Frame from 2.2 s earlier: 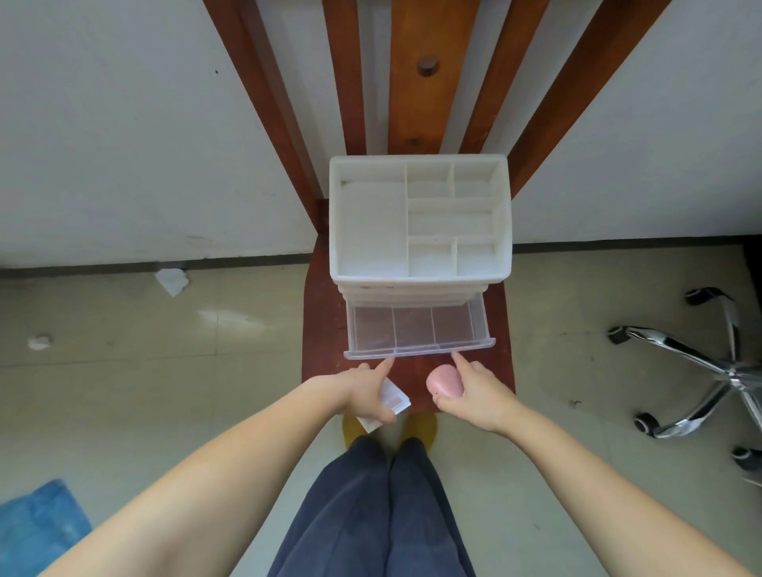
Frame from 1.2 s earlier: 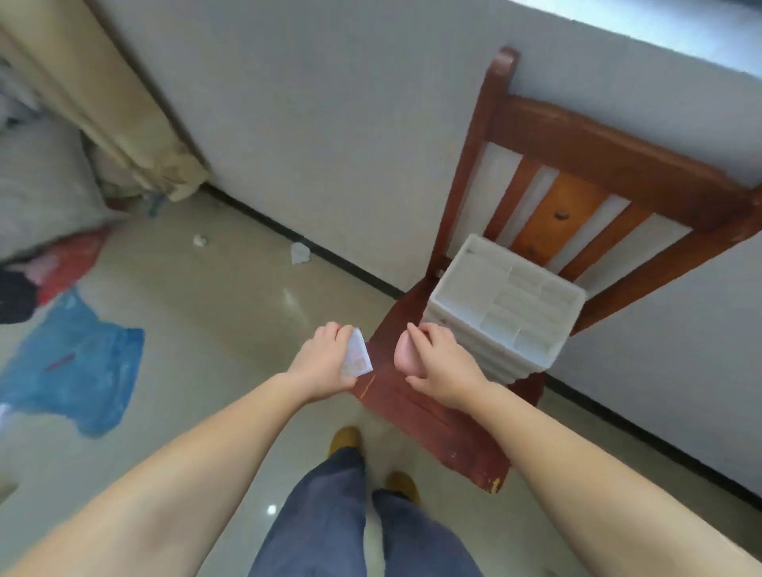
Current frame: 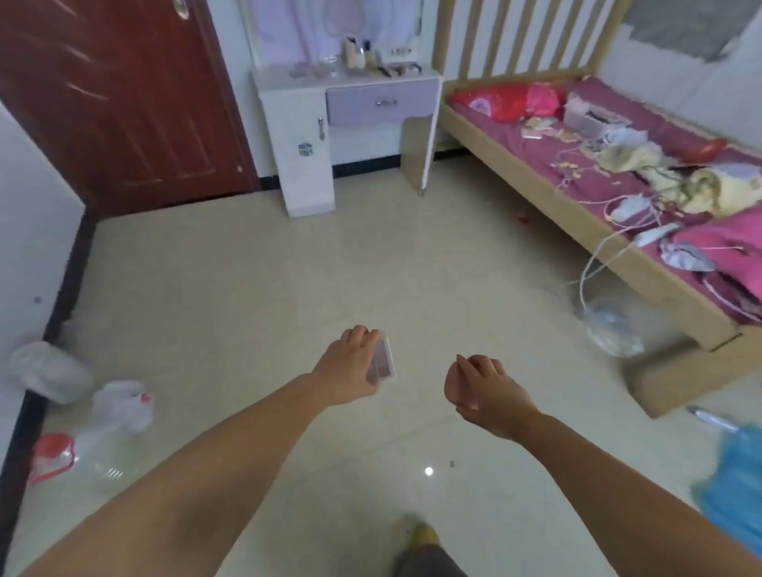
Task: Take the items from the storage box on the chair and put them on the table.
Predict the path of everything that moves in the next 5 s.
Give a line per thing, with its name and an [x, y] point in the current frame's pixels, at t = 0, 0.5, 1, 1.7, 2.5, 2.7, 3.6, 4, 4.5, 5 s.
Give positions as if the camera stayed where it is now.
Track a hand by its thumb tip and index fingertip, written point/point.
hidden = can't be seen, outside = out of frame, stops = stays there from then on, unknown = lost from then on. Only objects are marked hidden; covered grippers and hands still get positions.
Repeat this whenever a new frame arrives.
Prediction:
clear rectangular makeup case: [380, 359] [324, 230] [319, 141] [325, 83] [335, 84] [335, 80] hidden hidden hidden hidden
rounded pink compact: [456, 383] [372, 220] [353, 132] [350, 78] [346, 80] [346, 75] hidden hidden hidden hidden
left hand: [375, 374]/[377, 336] [321, 239]/[318, 218] [319, 148]/[316, 131] [325, 86]/[321, 78] [335, 85]/[335, 80] [337, 82]/[337, 74] [415, 123]/[434, 123] [417, 179]/[441, 187] [493, 262]/[521, 280] [644, 481]/[699, 521]
right hand: [455, 402]/[459, 347] [375, 231]/[371, 200] [356, 140]/[353, 119] [351, 82]/[348, 68] [346, 83]/[347, 78] [345, 77]/[347, 73] [415, 138]/[416, 162] unknown

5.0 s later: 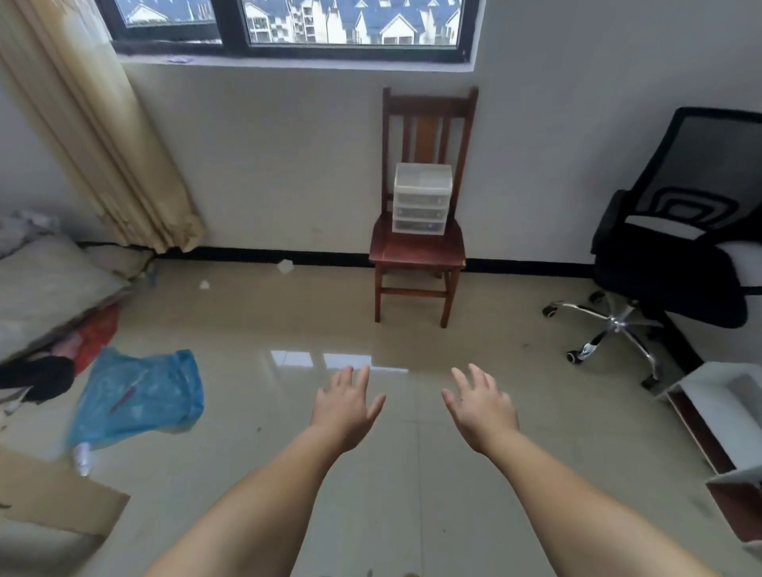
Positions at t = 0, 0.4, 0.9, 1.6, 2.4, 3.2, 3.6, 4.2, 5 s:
clear plastic drawer: [419, 230] [419, 230] [419, 230] [425, 226] [419, 221] [419, 221] [419, 218] [419, 208] hidden
tan four-pan makeup palette: hidden hidden hidden hidden [411, 215] [409, 233] [409, 237] [406, 221] [342, 262]
silver square mirrored compact: hidden hidden hidden hidden [428, 225] [432, 232] [430, 237] [423, 217] [350, 233]
left hand: [381, 391]/[363, 361] [385, 266]/[374, 253] [412, 194]/[407, 185] [403, 195]/[414, 189] [412, 222]/[417, 223] [408, 233]/[410, 230] [409, 238]/[406, 230] [405, 222]/[403, 215] [355, 261]/[318, 256]
right hand: [446, 387]/[455, 365] [435, 268]/[441, 261] [436, 212]/[441, 213] [421, 227]/[418, 227] [431, 229]/[426, 230] [429, 232]/[429, 234] [426, 238]/[429, 232] [424, 220]/[424, 213] [353, 232]/[333, 232]

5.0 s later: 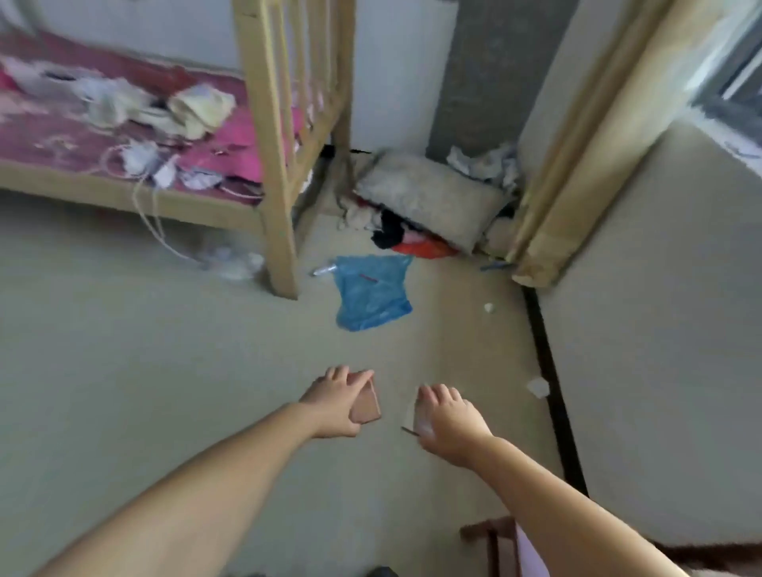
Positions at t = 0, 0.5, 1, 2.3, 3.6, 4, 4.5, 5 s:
tan four-pan makeup palette: [364, 402] outside outside outside outside outside outside outside
silver square mirrored compact: [417, 413] outside outside outside outside stops
left hand: [360, 422]/[369, 364] outside outside outside outside outside outside outside
right hand: [422, 418]/[423, 386] outside outside outside outside outside outside outside

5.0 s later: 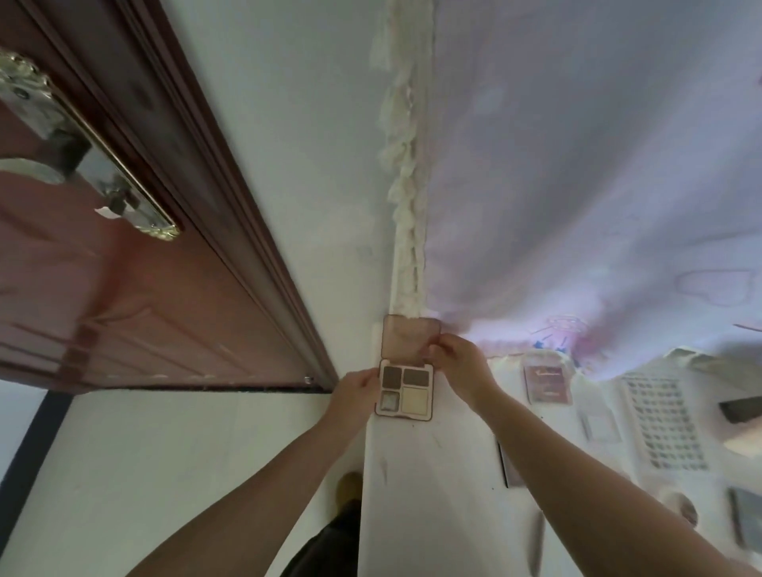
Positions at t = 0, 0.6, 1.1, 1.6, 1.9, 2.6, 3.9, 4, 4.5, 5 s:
silver square mirrored compact: [552, 550] [552, 550] [552, 550] [552, 550] [552, 550] [555, 549] outside outside outside [402, 564]
black nine-pan eyeshadow palette: [510, 469] [515, 456] [501, 462] [451, 478] [402, 476] [404, 468] stops
left hand: [375, 377]/[397, 380] [473, 463]/[476, 444] [476, 440]/[509, 456] [429, 457]/[457, 459] [372, 463]/[386, 442] [520, 538]/[530, 521] outside outside outside/[389, 558] outside/[382, 543]
right hand: [433, 351]/[423, 353] [524, 476]/[513, 438] [506, 497]/[500, 444] [477, 406]/[464, 417] [410, 407]/[404, 416] outside/[555, 528] outside [451, 576]/[446, 565] [421, 522]/[415, 537] [451, 541]/[446, 517]

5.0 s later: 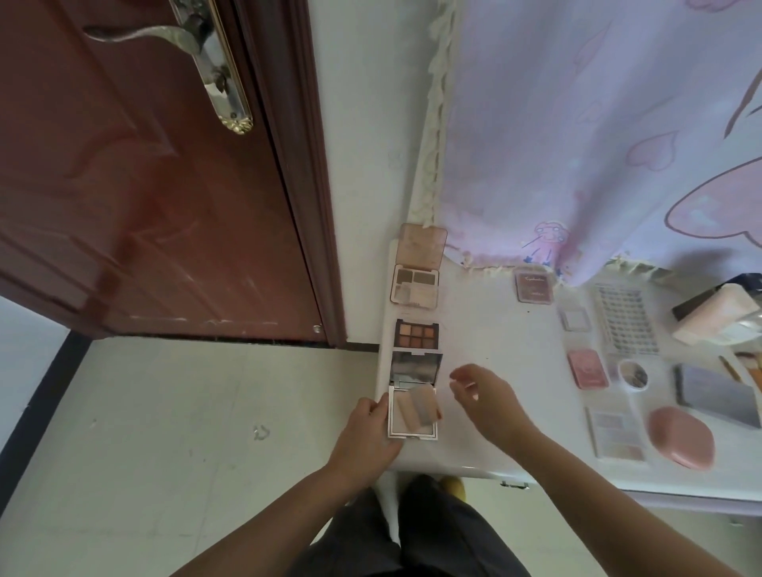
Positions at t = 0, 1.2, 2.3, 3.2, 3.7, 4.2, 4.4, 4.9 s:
silver square mirrored compact: [413, 406] [422, 379] stops
small mauve four-pan eyeshadow palette: [533, 287] [533, 287] [536, 293] [544, 280] [521, 294] [463, 283] stops
left hand: [406, 428]/[397, 391] [534, 322]/[534, 300] [521, 282]/[557, 289] [529, 263]/[559, 276] [507, 282]/[537, 291] [474, 298]/[476, 293] [470, 290]/[475, 286] [533, 321]/[542, 318]
right hand: [454, 379]/[449, 369] [557, 310]/[543, 305] [537, 303]/[529, 289] [538, 277]/[546, 263] [538, 263]/[534, 263] [471, 255]/[467, 261] [466, 255]/[470, 264] [565, 295]/[552, 295]

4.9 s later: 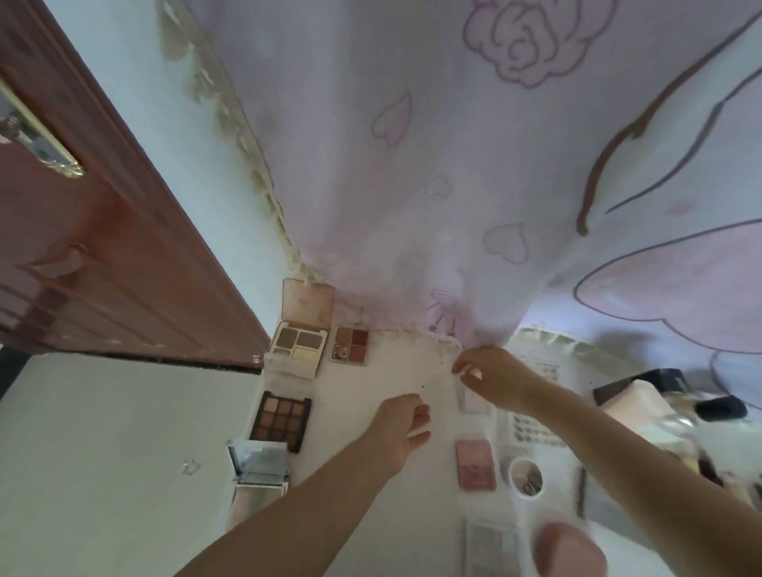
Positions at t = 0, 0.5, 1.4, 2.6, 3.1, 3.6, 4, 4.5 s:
tiny clear case of white eyeshadow: [473, 399] [461, 398] [387, 359] stops
small pink blush palette: [475, 464] [475, 464] [475, 464] [410, 440] [424, 377] [420, 359] stops
small round white jar: [525, 478] [525, 478] [525, 478] [525, 478] [525, 478] [525, 478] [518, 474] [460, 459]
small round jar lid: [526, 477] [526, 477] [526, 477] [526, 477] [526, 477] [526, 477] [520, 472] [464, 447]
left hand: [420, 403]/[427, 402] [430, 388]/[443, 396] [378, 377]/[379, 370] [396, 416]/[431, 429] [409, 381]/[424, 387] [412, 377]/[412, 374] [502, 467]/[515, 471] [455, 418]/[492, 449]
right hand: [461, 373]/[451, 369] [449, 401]/[446, 385] [390, 324]/[386, 324] [406, 442]/[409, 425] [445, 344]/[441, 346] [441, 335]/[435, 334] [513, 476]/[512, 445] [453, 442]/[456, 418]

